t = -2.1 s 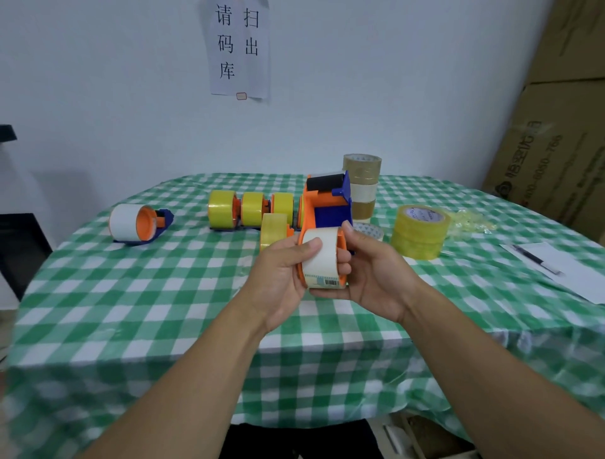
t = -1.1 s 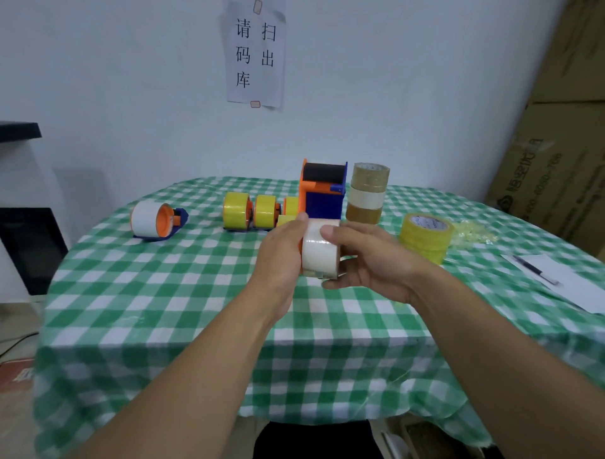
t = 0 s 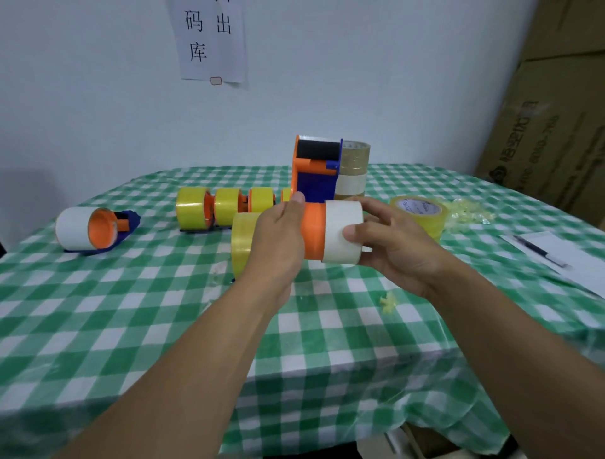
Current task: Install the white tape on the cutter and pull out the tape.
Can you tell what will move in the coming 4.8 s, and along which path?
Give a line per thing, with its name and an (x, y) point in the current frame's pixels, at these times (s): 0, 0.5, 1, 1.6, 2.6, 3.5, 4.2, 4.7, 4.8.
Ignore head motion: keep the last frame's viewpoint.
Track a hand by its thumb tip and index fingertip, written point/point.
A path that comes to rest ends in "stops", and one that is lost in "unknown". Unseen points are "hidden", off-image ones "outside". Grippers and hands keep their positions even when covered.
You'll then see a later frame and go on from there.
orange and blue tape dispenser: (314, 194) (301, 191) (306, 203) (300, 204) (309, 209) (315, 205) (296, 210) stops
white tape roll: (343, 232) (351, 228) (347, 206) (346, 215) (353, 216) stops
yellowish clear tape roll: (419, 214) (419, 214) (419, 214) (419, 214) (409, 215) (394, 196) (327, 239) (326, 245) (322, 247)
left hand: (299, 190)/(321, 212) (287, 190)/(311, 206) (309, 206)/(318, 212) (298, 204)/(311, 212) (317, 215)/(323, 219) (317, 196)/(327, 210) (295, 207)/(319, 221) (289, 196)/(324, 207) (289, 196)/(327, 209)
right hand: (343, 232)/(336, 208) (364, 194)/(347, 215) (337, 201)/(357, 190) (332, 217)/(353, 207) (397, 211)/(401, 214) (387, 189)/(390, 181) (326, 219)/(338, 206) (328, 219)/(323, 219) (324, 223)/(323, 221)

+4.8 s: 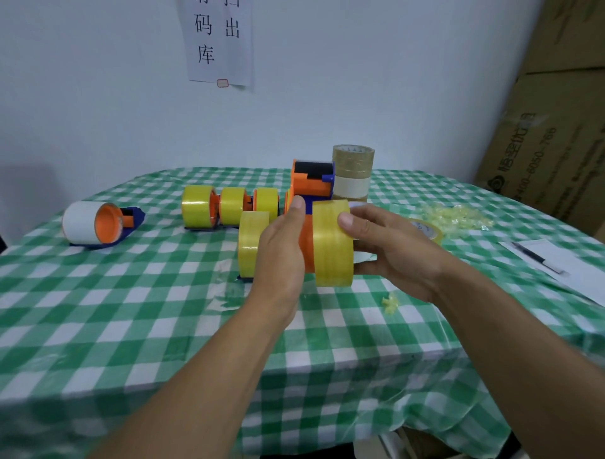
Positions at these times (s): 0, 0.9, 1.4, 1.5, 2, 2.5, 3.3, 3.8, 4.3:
orange and blue tape dispenser: (309, 209) (308, 208) (305, 196) (307, 195) (313, 205) (322, 209) (322, 217) stops
yellowish clear tape roll: (333, 243) (320, 244) (314, 235) (317, 235) (312, 242) (319, 251) (321, 258) stops
left hand: (299, 194)/(336, 208) (337, 212)/(343, 220) (330, 222)/(333, 216) (332, 222)/(334, 215) (343, 231)/(342, 225) (301, 206)/(351, 235) (297, 204)/(341, 227) (301, 205)/(345, 235) (299, 200)/(336, 226)
right hand: (334, 221)/(330, 221) (349, 207)/(326, 234) (340, 218)/(307, 225) (342, 216)/(308, 222) (330, 220)/(304, 243) (323, 220)/(317, 250) (315, 239)/(311, 246) (325, 217)/(318, 257) (324, 220)/(324, 241)

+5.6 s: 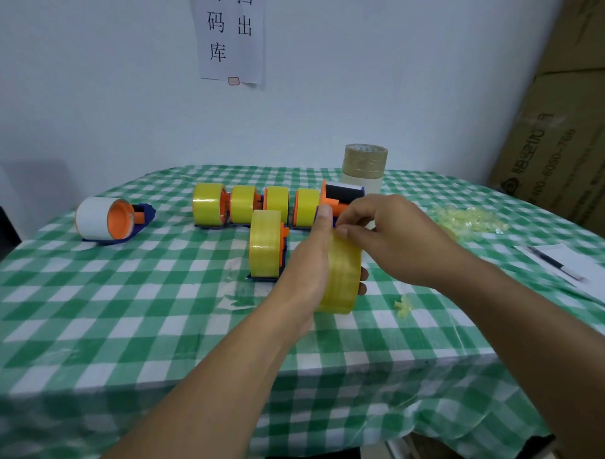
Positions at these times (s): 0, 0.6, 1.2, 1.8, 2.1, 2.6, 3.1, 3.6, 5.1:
yellowish clear tape roll: (340, 270) (339, 268) (341, 270) (334, 273) (335, 273) (330, 275) (332, 274) (326, 274) (333, 279)
left hand: (331, 204)/(369, 239) (355, 265)/(358, 253) (352, 249)/(364, 251) (348, 233)/(355, 255) (349, 235)/(357, 256) (346, 235)/(354, 257) (338, 231)/(352, 254) (329, 219)/(353, 245) (353, 228)/(355, 256)
right hand: (341, 225)/(338, 235) (345, 193)/(347, 210) (357, 172)/(359, 188) (352, 164)/(355, 177) (355, 164)/(348, 167) (346, 166)/(343, 178) (342, 175)/(350, 179) (344, 181)/(342, 186) (342, 175)/(352, 184)

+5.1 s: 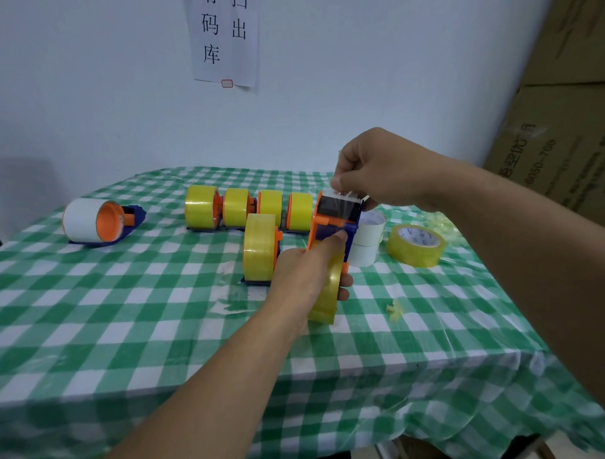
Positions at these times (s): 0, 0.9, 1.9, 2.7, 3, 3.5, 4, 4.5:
orange and blue tape dispenser: (334, 241) (336, 239) (340, 241) (342, 241) (340, 238) (353, 234) (357, 255) (358, 262)
yellowish clear tape roll: (327, 283) (329, 284) (330, 284) (332, 283) (334, 276) (350, 277) (351, 302) (357, 310)
left hand: (348, 233)/(349, 261) (352, 234)/(352, 264) (355, 257)/(353, 267) (339, 252)/(355, 260) (309, 262)/(333, 259) (335, 267)/(333, 227) (344, 285)/(354, 263) (339, 294)/(354, 269)
right hand: (337, 181)/(346, 190) (333, 179)/(348, 188) (353, 162)/(358, 175) (351, 152)/(357, 167) (348, 147)/(352, 163) (355, 133)/(361, 148) (374, 155)/(371, 171) (365, 171)/(372, 181)

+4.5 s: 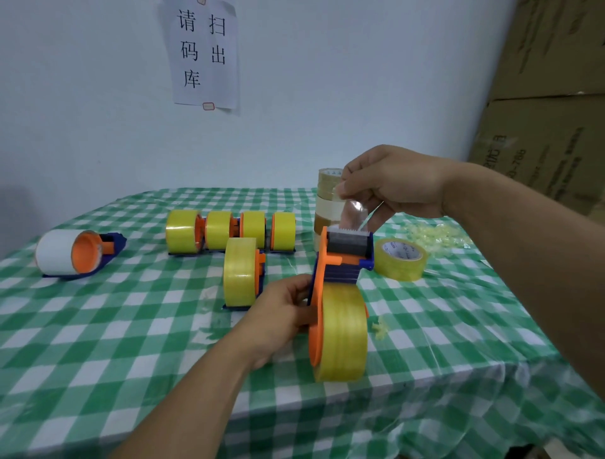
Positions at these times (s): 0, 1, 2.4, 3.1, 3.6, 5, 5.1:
orange and blue tape dispenser: (340, 282) (331, 285) (200, 237) (167, 258) (183, 273) (189, 280) (189, 279)
yellowish clear tape roll: (341, 332) (336, 332) (225, 240) (188, 254) (193, 268) (198, 274) (197, 275)
small piece of clear tape: hidden hidden (287, 182) (199, 212) (217, 208) (229, 210) (231, 211)
left hand: (322, 316)/(337, 290) (320, 317)/(333, 295) (211, 266)/(219, 254) (175, 282)/(186, 272) (176, 295)/(181, 286) (180, 288)/(187, 281) (179, 287)/(186, 281)
right hand: (340, 194)/(348, 204) (322, 239)/(328, 235) (277, 171)/(277, 176) (195, 196)/(199, 202) (216, 190)/(219, 198) (229, 194)/(232, 202) (231, 195)/(232, 202)

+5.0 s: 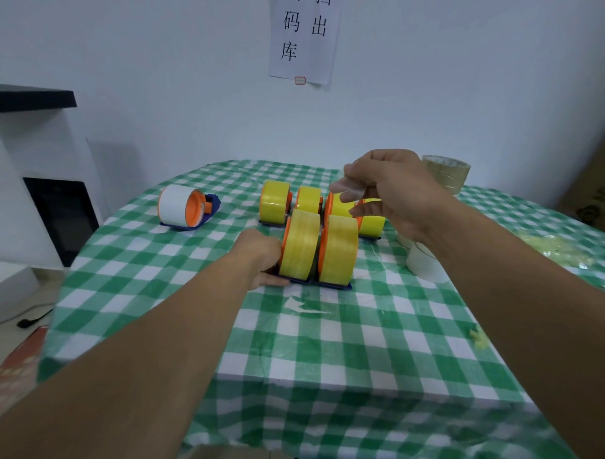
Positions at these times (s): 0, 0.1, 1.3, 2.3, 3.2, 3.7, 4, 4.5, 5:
small piece of clear tape: (347, 186) (348, 188) (404, 239) (413, 264) (409, 263) (412, 274) (410, 272) (414, 277) (406, 259)
left hand: (276, 255)/(281, 250) (276, 254)/(280, 250) (400, 250)/(406, 250) (404, 270)/(411, 269) (399, 264)/(404, 269) (404, 267)/(403, 271) (401, 269)/(403, 271) (405, 270)/(405, 271) (399, 283)/(405, 264)
right hand: (349, 170)/(352, 178) (350, 171)/(352, 178) (404, 231)/(407, 236) (415, 267)/(415, 266) (414, 263)/(409, 268) (420, 273)/(414, 273) (418, 266)/(414, 275) (412, 268)/(412, 277) (415, 257)/(409, 258)

